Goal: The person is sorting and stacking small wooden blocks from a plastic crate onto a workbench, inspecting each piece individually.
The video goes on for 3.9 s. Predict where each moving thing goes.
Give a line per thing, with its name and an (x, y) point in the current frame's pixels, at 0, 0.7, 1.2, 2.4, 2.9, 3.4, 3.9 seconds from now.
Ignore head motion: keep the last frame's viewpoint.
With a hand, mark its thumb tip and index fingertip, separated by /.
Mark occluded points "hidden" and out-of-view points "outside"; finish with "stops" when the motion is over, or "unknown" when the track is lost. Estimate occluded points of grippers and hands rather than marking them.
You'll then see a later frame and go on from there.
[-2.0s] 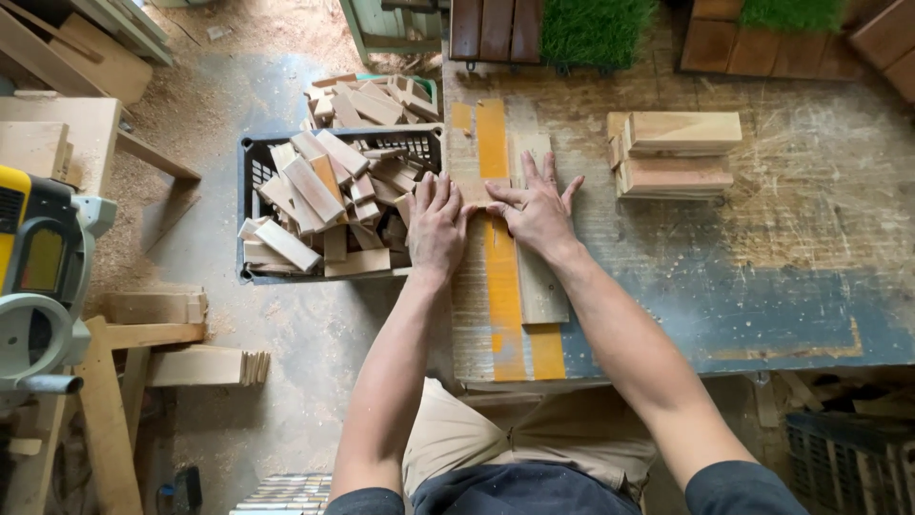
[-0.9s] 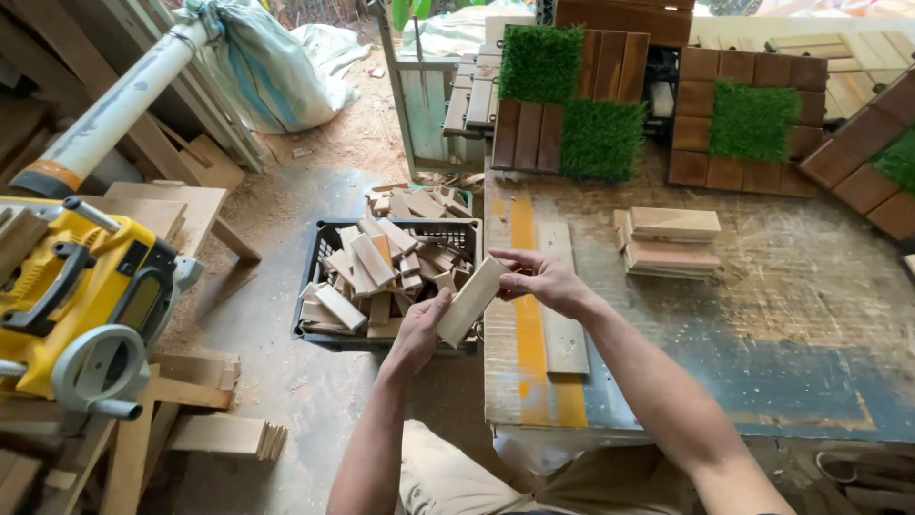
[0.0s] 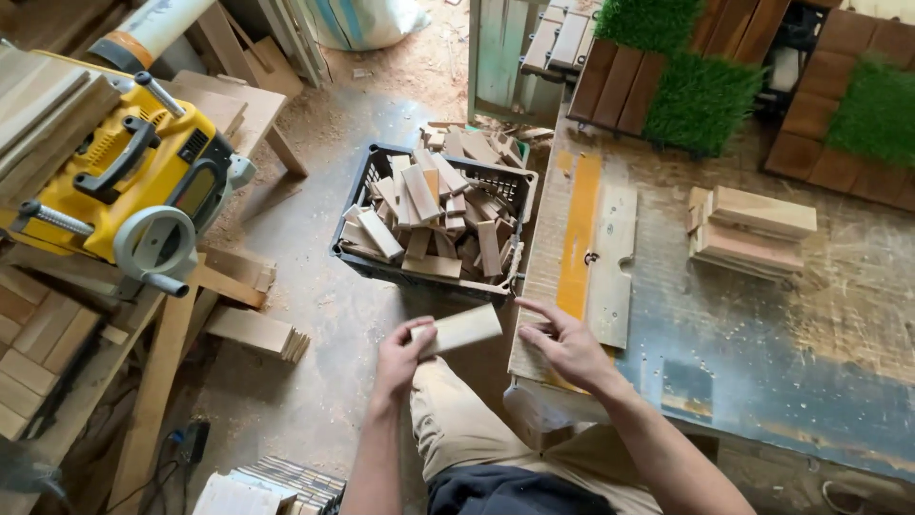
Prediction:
pale wooden block: (460, 330) (490, 241) stops
pinkish wooden block: (746, 250) (746, 250) (741, 255) (539, 298) (547, 274) (552, 247) (554, 227)
left hand: (433, 328)/(426, 317) (616, 262)/(597, 232) (732, 281)/(712, 230) (527, 304)/(506, 275) (552, 283)/(545, 259) (557, 258)/(548, 232) (559, 239)/(551, 214)
right hand: (524, 332)/(519, 299) (761, 313)/(781, 296) (769, 284)/(801, 267) (559, 316)/(573, 280) (565, 286)/(573, 266) (569, 257)/(575, 236) (574, 235)/(579, 216)

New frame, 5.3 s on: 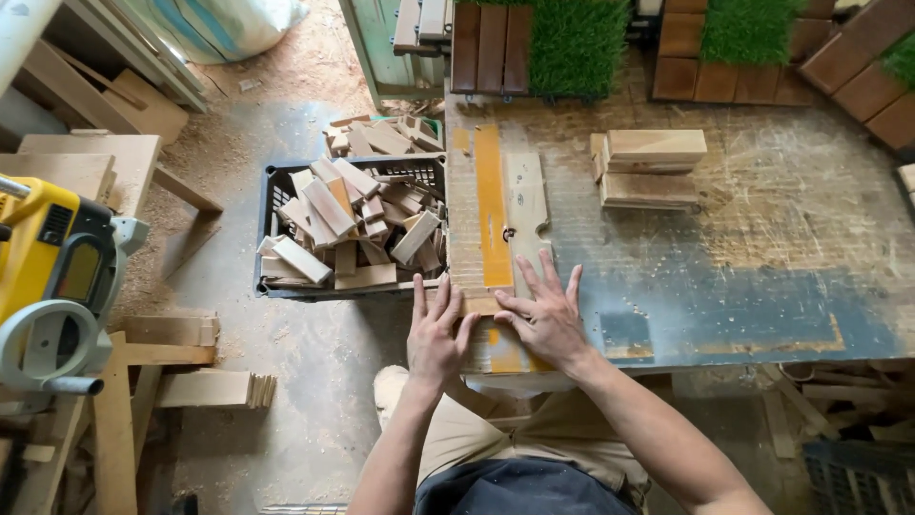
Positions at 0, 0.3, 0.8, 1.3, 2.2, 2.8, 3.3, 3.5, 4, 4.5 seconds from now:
pinkish wooden block: (472, 303) (471, 281) (472, 245) (473, 234) (471, 210) (481, 281) (406, 250) (399, 229) (403, 246) (403, 246)
left hand: (479, 315)/(462, 289) (475, 288)/(461, 265) (474, 249)/(458, 226) (472, 235)/(457, 213) (438, 196)/(446, 203) (391, 289)/(428, 266) (391, 281)/(372, 265) (369, 237)/(339, 262) (629, 231)/(589, 190) (636, 232)/(618, 198)
right hand: (493, 315)/(494, 294) (492, 290)/(494, 271) (488, 248)/(490, 229) (487, 233)/(489, 214) (506, 202)/(501, 183) (527, 295)/(517, 256) (504, 276)/(500, 250) (549, 274)/(547, 250) (674, 231)/(719, 204) (683, 228)/(714, 206)

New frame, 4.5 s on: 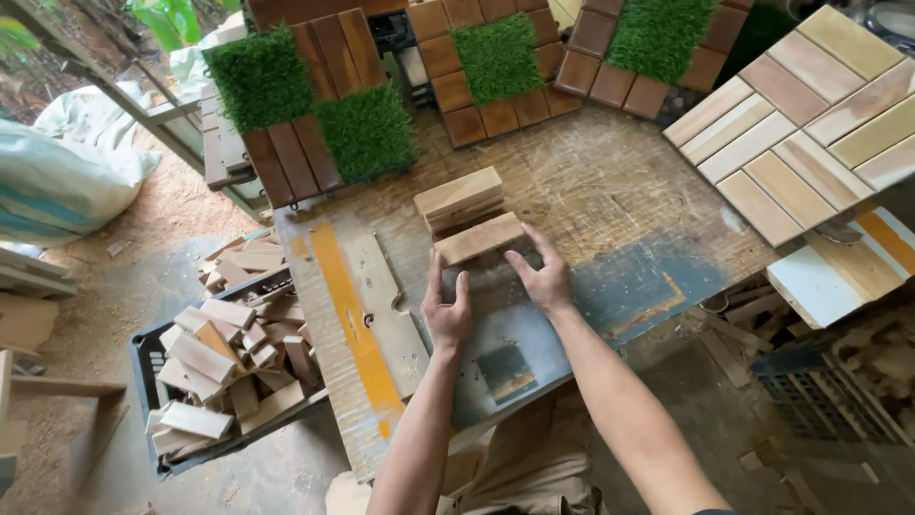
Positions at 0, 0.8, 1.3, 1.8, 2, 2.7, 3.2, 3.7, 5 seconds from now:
light brown wooden block: (479, 239) (337, 397) (335, 396) (331, 345) (327, 332) (321, 307) (323, 302) (337, 350) (335, 379)
left hand: (464, 274)/(436, 252) (316, 428)/(293, 424) (341, 413)/(314, 402) (326, 358)/(306, 348) (321, 344)/(300, 333) (319, 318)/(299, 309) (324, 318)/(302, 306) (338, 349)/(325, 362) (340, 392)/(292, 391)
right hand: (505, 253)/(521, 224) (365, 404)/(368, 363) (358, 402)/(351, 380) (346, 349)/(343, 332) (340, 334)/(336, 318) (330, 313)/(327, 298) (335, 310)/(329, 295) (347, 377)/(336, 349) (357, 383)/(353, 367)

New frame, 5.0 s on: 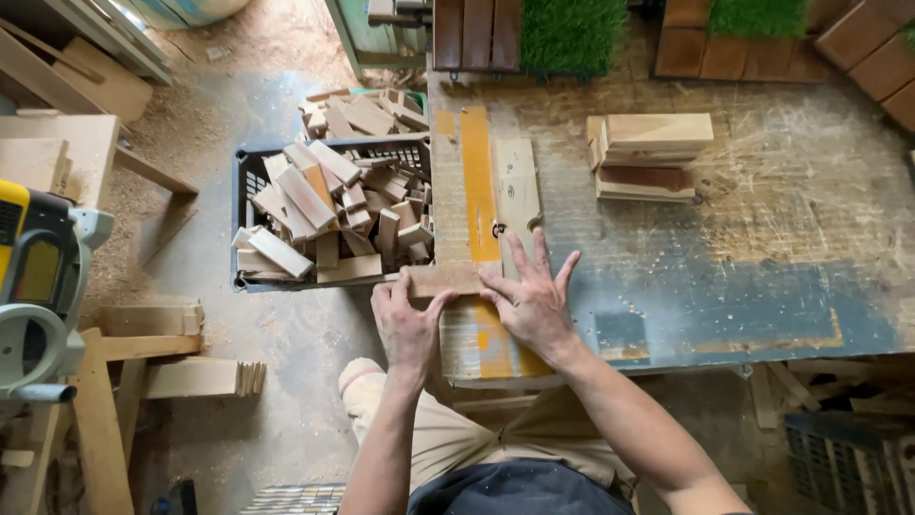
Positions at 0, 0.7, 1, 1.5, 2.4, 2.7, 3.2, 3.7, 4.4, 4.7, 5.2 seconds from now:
light brown wooden block: (450, 279) (451, 210) (454, 176) (454, 184) (450, 287) (378, 199) (392, 203) stops
dark reddish wooden block: (645, 180) (645, 180) (645, 180) (645, 180) (645, 180) (645, 180) (645, 180) (638, 182) (583, 280) (481, 304) (460, 284)
yellowish wooden block: hidden hidden hidden hidden hidden hidden hidden (642, 200) (620, 266) stops
left hand: (456, 294)/(407, 272) (450, 220)/(404, 203) (447, 186)/(420, 159) (454, 212)/(440, 181) (413, 317)/(413, 303) (352, 224)/(340, 227) (506, 274)/(500, 254) (641, 223)/(621, 182) (571, 326)/(568, 301) (444, 315)/(431, 297) (443, 295)/(422, 268)
right hand: (480, 294)/(479, 277) (477, 218)/(472, 205) (471, 185)/(466, 167) (496, 192)/(494, 160) (575, 296)/(575, 270) (594, 304)/(595, 277) (680, 256)/(695, 237) (671, 210)/(695, 187) (623, 302)/(643, 282) (526, 308)/(527, 291) (484, 299)/(491, 275)

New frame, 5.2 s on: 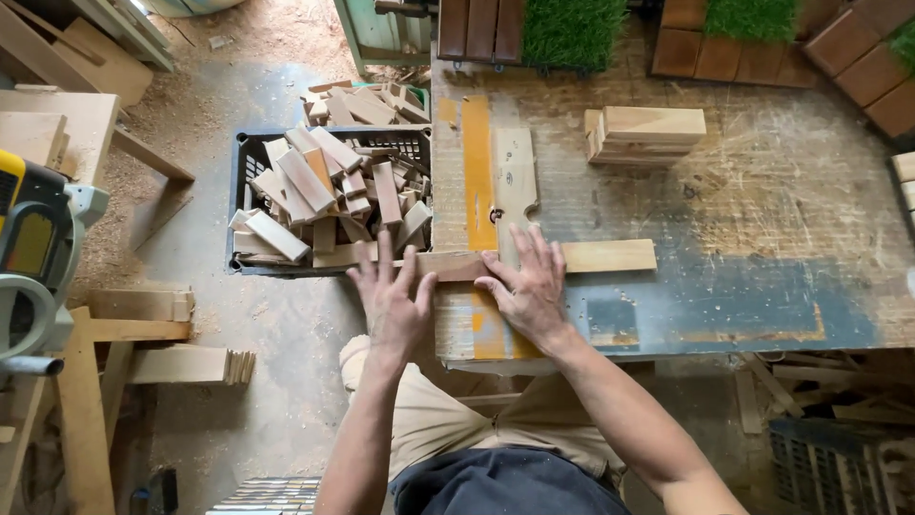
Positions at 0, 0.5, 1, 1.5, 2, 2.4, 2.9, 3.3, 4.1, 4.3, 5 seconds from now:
dark reddish wooden block: (453, 266) (464, 224) (463, 214) (463, 204) (465, 164) (453, 223) (445, 298) (461, 269) (460, 211) (460, 210) (459, 202)
left hand: (436, 273)/(417, 247) (460, 237)/(449, 214) (460, 225)/(448, 204) (458, 215)/(448, 195) (461, 178)/(447, 155) (465, 226)/(445, 205) (437, 301)/(394, 279) (459, 282)/(444, 257) (460, 225)/(442, 201) (459, 223)/(442, 199) (459, 213)/(441, 191)
right hand: (476, 279)/(484, 256) (473, 234)/(481, 214) (473, 223)/(478, 201) (473, 212)/(478, 189) (477, 169)/(478, 147) (473, 266)/(484, 218) (467, 316)/(471, 286) (472, 282)/(478, 259) (474, 221)/(475, 201) (474, 219)/(474, 198) (473, 211)/(474, 188)

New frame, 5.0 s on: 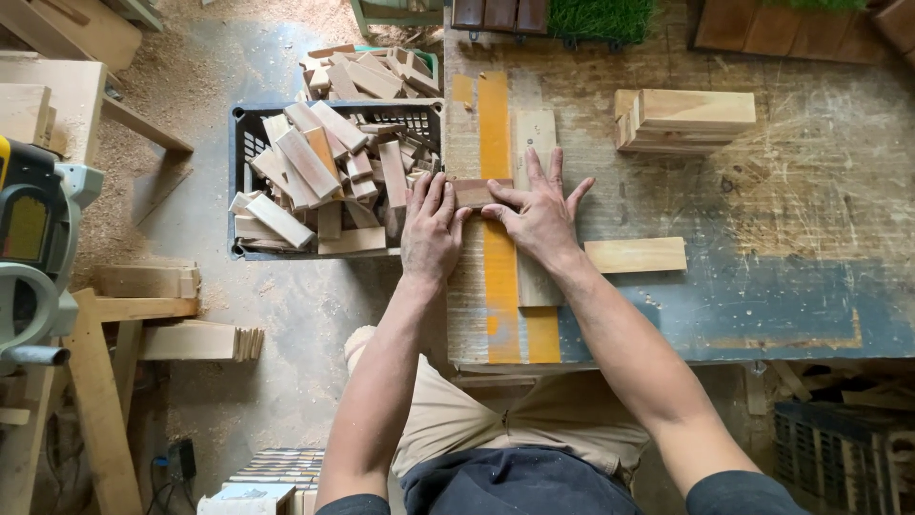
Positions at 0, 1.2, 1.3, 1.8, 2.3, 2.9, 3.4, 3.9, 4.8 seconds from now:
dark reddish wooden block: (470, 193) (449, 292) (448, 297) (390, 178) (396, 172) stops
yellowish wooden block: (635, 256) (635, 256) (635, 256) (635, 256) (628, 259) (472, 283) (469, 270) (475, 234) (474, 179)
left hand: (471, 208)/(451, 184) (412, 335)/(419, 325) (409, 338)/(415, 330) (392, 228)/(358, 225) (618, 311)/(597, 260) (461, 313)/(430, 289) (464, 288)/(443, 273) (473, 252)/(455, 231) (473, 194)/(453, 172)
right hand: (487, 208)/(487, 182) (480, 298)/(470, 258) (485, 293)/(473, 252) (609, 295)/(617, 252) (668, 294)/(689, 261) (505, 313)/(525, 266) (492, 298)/(506, 266) (497, 252)/(504, 226) (494, 192)/(498, 168)

